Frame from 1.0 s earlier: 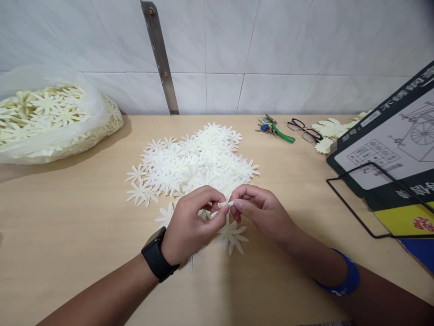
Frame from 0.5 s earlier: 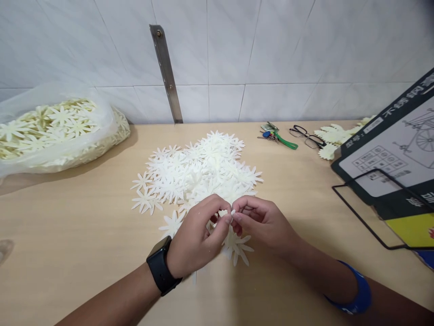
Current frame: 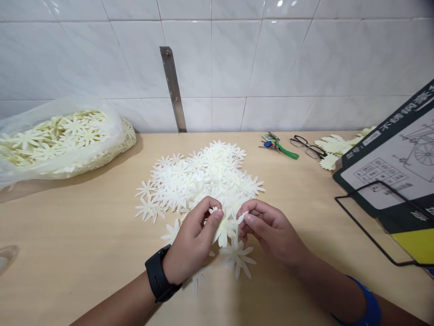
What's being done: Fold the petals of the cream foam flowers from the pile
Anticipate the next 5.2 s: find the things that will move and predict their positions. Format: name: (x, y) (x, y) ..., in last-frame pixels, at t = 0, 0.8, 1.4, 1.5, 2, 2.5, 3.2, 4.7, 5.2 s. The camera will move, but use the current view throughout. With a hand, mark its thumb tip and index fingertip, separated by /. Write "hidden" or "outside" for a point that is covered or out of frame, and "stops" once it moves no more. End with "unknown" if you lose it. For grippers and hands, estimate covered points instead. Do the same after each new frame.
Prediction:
cream foam flower: hidden (196, 243) (115, 252) (103, 254) (46, 260) stops
cream foam flower: (223, 225) (188, 208) (102, 212) (101, 214) (92, 223) stops
cream foam flower: (235, 224) (239, 225) (232, 243) (230, 243) (238, 221) (236, 225) (234, 221) (231, 222) (226, 223)
left hand: (222, 208)/(220, 220) (203, 196)/(195, 198) (102, 212)/(107, 204) (94, 207)/(96, 193) (242, 221)/(239, 212) (239, 217)/(233, 241) (235, 216)/(228, 235) (240, 219)/(230, 224) (232, 211)/(223, 224)
right hand: (242, 214)/(242, 220) (243, 210)/(248, 218) (233, 227)/(236, 235) (233, 227)/(236, 235) (245, 209)/(246, 214) (234, 225)/(246, 239) (237, 222)/(247, 240) (241, 212)/(243, 229) (229, 230)/(232, 236)

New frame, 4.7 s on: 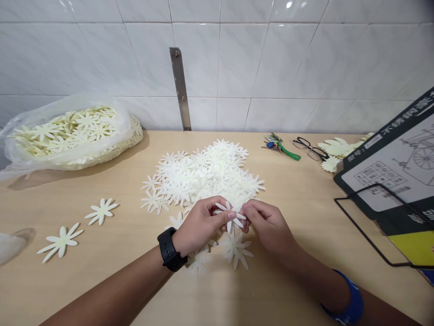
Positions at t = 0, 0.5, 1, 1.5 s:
left hand: (240, 212)/(230, 217) (233, 205)/(224, 217) (228, 204)/(228, 210) (225, 194)/(221, 204)
right hand: (241, 206)/(242, 222) (229, 222)/(231, 228) (236, 213)/(237, 220) (236, 209)/(239, 221)

